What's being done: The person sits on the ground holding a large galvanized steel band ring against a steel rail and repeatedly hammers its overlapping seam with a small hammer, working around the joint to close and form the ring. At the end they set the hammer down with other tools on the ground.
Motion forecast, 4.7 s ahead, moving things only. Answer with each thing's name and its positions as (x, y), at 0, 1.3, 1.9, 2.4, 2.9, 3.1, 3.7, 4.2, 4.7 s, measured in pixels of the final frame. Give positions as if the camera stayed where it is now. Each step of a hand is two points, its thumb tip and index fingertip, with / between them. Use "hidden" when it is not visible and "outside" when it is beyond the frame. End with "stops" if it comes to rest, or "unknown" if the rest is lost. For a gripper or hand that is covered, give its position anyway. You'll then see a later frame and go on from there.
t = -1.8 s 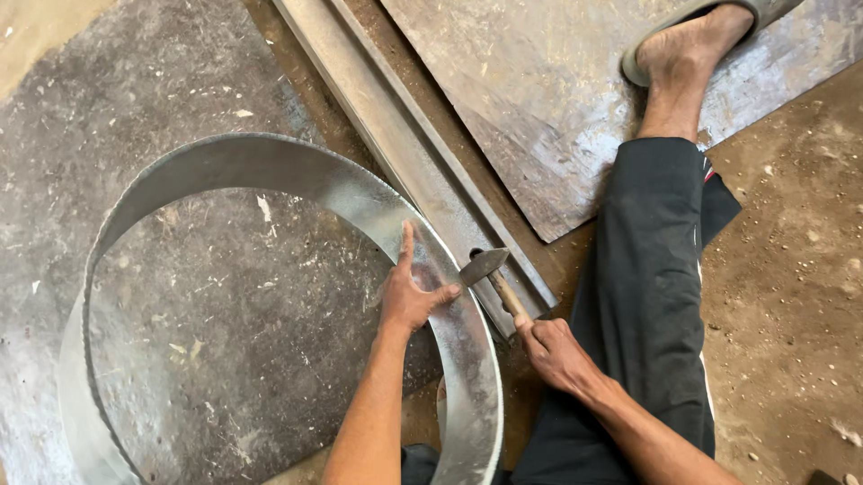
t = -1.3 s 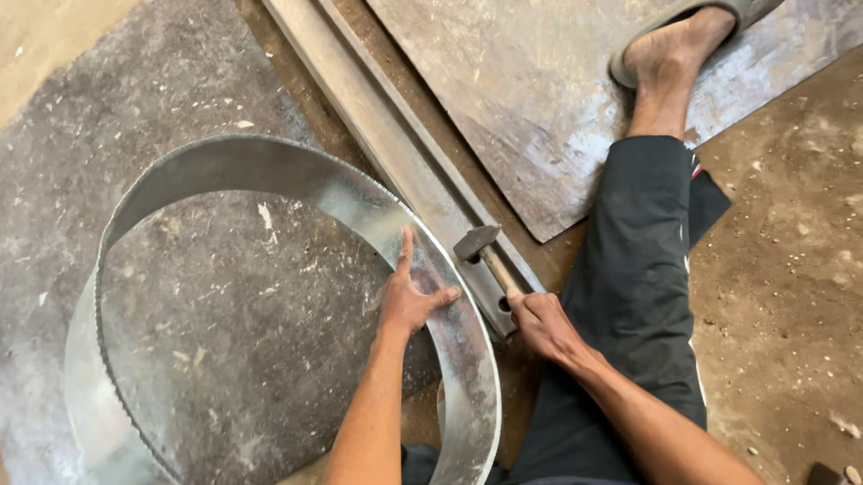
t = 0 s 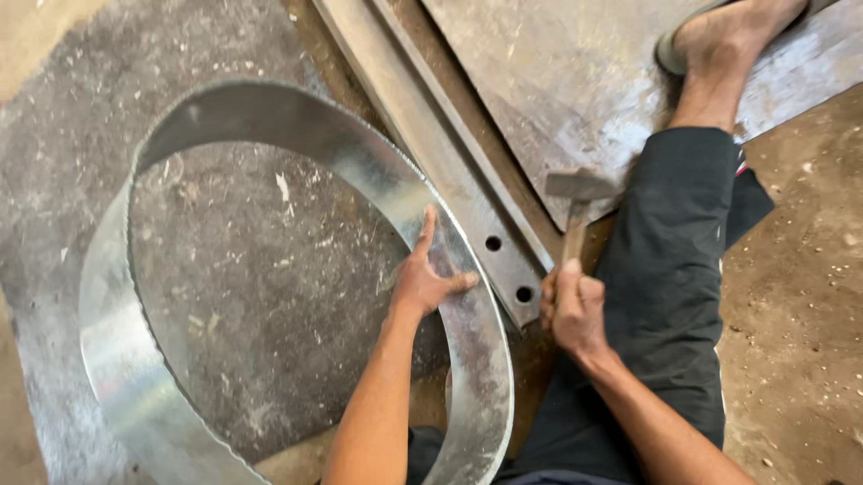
large galvanized steel band ring: (297, 303) (289, 296) (284, 280) (284, 281) (286, 279) (302, 300) (310, 330) (304, 312) (293, 307)
small wooden-handled hammer: (576, 226) (506, 235) (561, 209) (495, 229) (501, 232) (510, 257) (516, 267) (567, 226) (499, 252)
left hand: (475, 283)/(424, 207) (472, 287)/(428, 209) (470, 287)/(428, 211) (471, 282)/(429, 208) (474, 279)/(426, 210) (484, 301)/(439, 226) (473, 269)/(413, 203) (472, 269)/(419, 201) (469, 270)/(422, 198)
right hand: (570, 268)/(550, 304) (517, 263)/(532, 297) (551, 245)/(535, 279) (499, 254)/(519, 285) (518, 261)/(536, 292) (524, 285)/(551, 310) (529, 296)/(552, 323) (563, 271)/(551, 306) (510, 279)/(527, 306)

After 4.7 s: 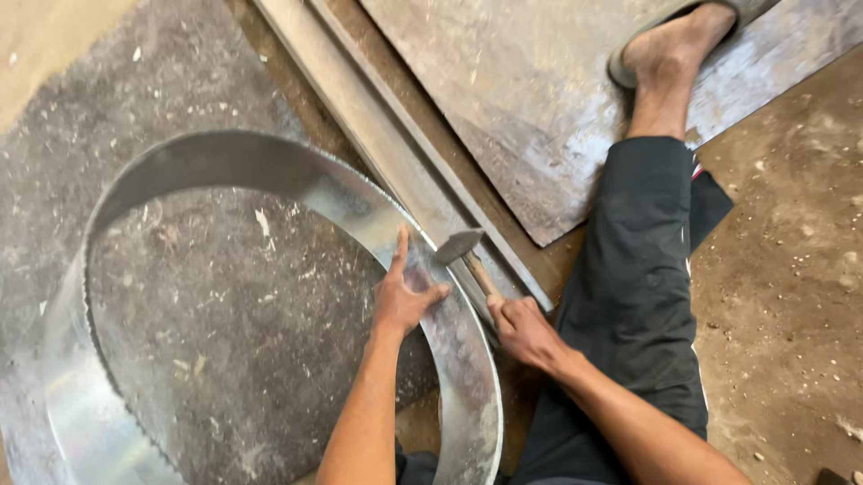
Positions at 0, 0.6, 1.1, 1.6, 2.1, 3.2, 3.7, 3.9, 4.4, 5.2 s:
large galvanized steel band ring: (275, 344) (266, 338) (270, 339) (263, 325) (258, 319) (252, 298) (259, 305) (270, 305) (317, 377) (285, 355)
small wooden-handled hammer: (477, 271) (549, 232) (479, 265) (500, 236) (541, 211) (528, 198) (465, 245) (472, 256) (499, 291) (497, 270)
left hand: (449, 291)/(397, 224) (449, 293)/(399, 227) (447, 291)/(400, 226) (446, 293)/(400, 225) (446, 293)/(402, 227) (440, 297)/(403, 233) (443, 294)/(403, 227) (453, 306)/(412, 239) (465, 305)/(398, 251) (455, 296)/(398, 227)
right hand: (489, 296)/(509, 321) (547, 271)/(532, 309) (491, 290)/(515, 320) (509, 272)/(509, 306) (525, 260)/(516, 295) (525, 242)/(512, 278) (478, 270)/(503, 297) (491, 277)/(515, 308) (517, 315)/(547, 348) (513, 293)/(526, 323)

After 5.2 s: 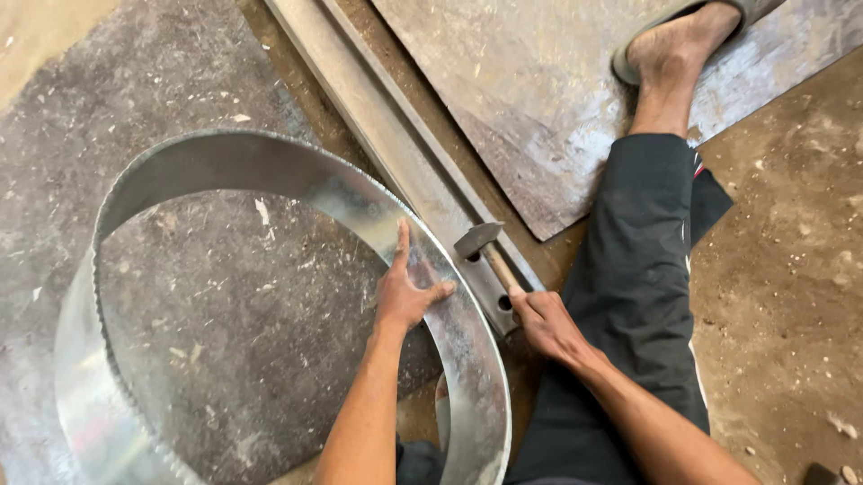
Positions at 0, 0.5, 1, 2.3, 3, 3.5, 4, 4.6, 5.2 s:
large galvanized steel band ring: (283, 344) (281, 339) (280, 332) (268, 318) (265, 300) (256, 294) (252, 300) (297, 325) (284, 344)
small wooden-handled hammer: (496, 264) (551, 235) (505, 255) (505, 233) (483, 238) (534, 198) (509, 212) (494, 270) (502, 280)
left hand: (453, 289)/(398, 219) (454, 289)/(397, 220) (454, 290)/(400, 218) (450, 294)/(403, 220) (450, 293)/(406, 218) (448, 295)/(404, 220) (449, 295)/(407, 220) (472, 323)/(424, 248) (453, 278)/(388, 220)
right hand: (511, 288)/(523, 318) (551, 275)/(540, 313) (521, 284)/(529, 313) (517, 266)/(516, 302) (496, 265)/(508, 295) (526, 245)/(515, 276) (512, 246)/(515, 275) (507, 294)/(536, 316) (517, 308)/(544, 336)

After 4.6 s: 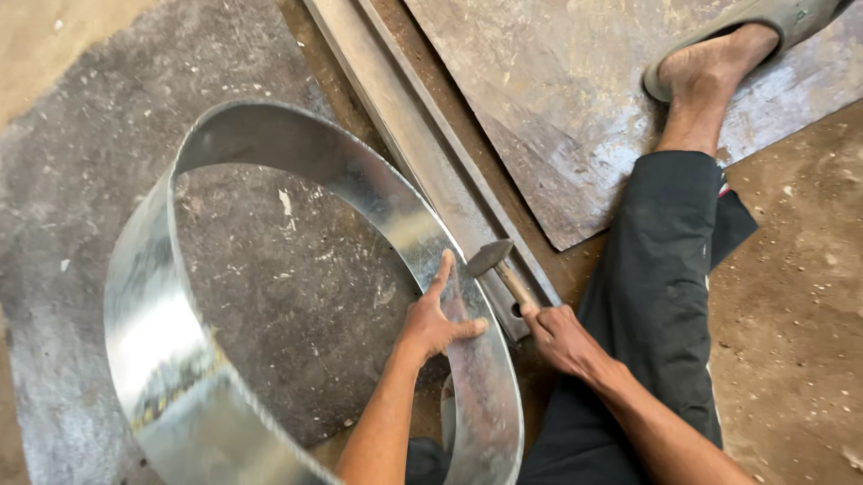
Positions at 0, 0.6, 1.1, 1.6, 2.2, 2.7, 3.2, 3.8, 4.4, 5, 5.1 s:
large galvanized steel band ring: (313, 317) (299, 335) (292, 339) (291, 331) (291, 323) (286, 310) (291, 308) (282, 303) (278, 296) stops
small wooden-handled hammer: (510, 279) (517, 290) (600, 235) (541, 259) (568, 245) (566, 242) (501, 264) (576, 220) (505, 243) (543, 220) (490, 244)
left hand: (485, 329)/(441, 251) (469, 283)/(409, 221) (472, 300)/(423, 226) (470, 299)/(423, 223) (469, 300)/(424, 225) (467, 300)/(425, 226) stops
right hand: (521, 304)/(548, 328) (531, 318)/(555, 349) (585, 287)/(563, 319) (547, 292)/(548, 328) (568, 285)/(551, 325) (562, 280)/(547, 316) (511, 289)/(523, 317) (563, 268)/(542, 298) (515, 270)/(524, 302) (538, 253)/(526, 284) (493, 267)/(517, 297)

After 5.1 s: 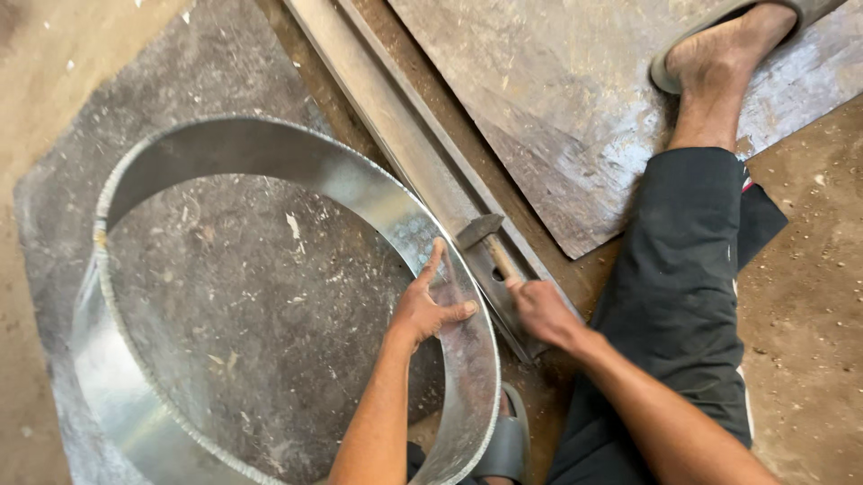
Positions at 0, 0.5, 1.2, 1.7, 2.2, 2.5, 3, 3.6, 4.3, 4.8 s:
large galvanized steel band ring: (286, 321) (284, 312) (353, 376) (312, 374) (295, 358) (292, 357) (302, 350) (291, 335) (292, 328) (288, 321)
small wooden-handled hammer: (498, 253) (505, 243) (527, 297) (527, 303) (577, 253) (589, 246) (522, 291) (586, 239) (540, 250) (582, 224)
left hand: (475, 313)/(437, 239) (474, 312)/(437, 243) (517, 350)/(463, 275) (483, 303)/(420, 235) (484, 308)/(424, 238) stops
right hand: (503, 277)/(530, 307) (517, 269)/(524, 307) (545, 326)/(577, 357) (543, 332)/(572, 361) (574, 293)/(571, 328) (588, 294)/(573, 333) (541, 316)/(562, 350) (583, 285)/(565, 323) (552, 291)/(549, 329) (575, 268)/(555, 303)

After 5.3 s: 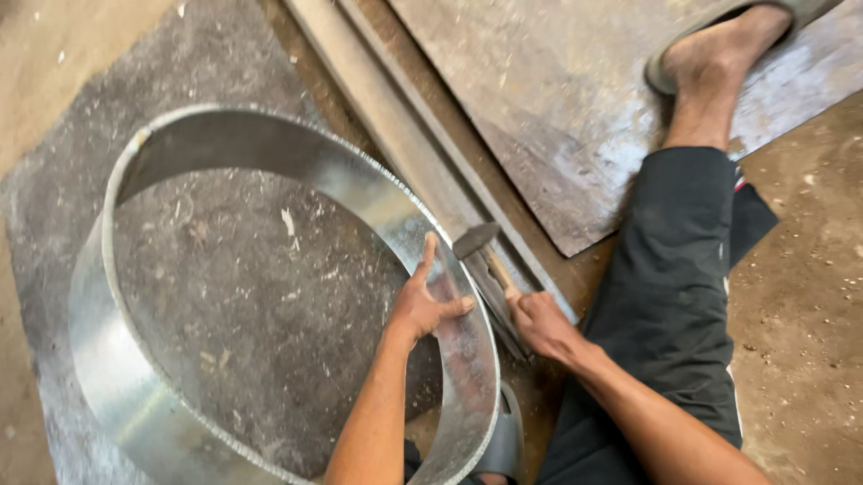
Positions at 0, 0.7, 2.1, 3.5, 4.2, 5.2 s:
large galvanized steel band ring: (285, 313) (281, 308) (302, 356) (303, 342) (303, 340) (292, 318)
small wooden-handled hammer: (494, 265) (538, 223) (587, 249) (514, 283) (529, 262) (566, 227)
right hand: (506, 288)/(530, 315) (544, 260)/(533, 299) (592, 295)/(576, 333) (532, 308)/(547, 344) (545, 291)/(551, 324) (568, 271)/(552, 309)

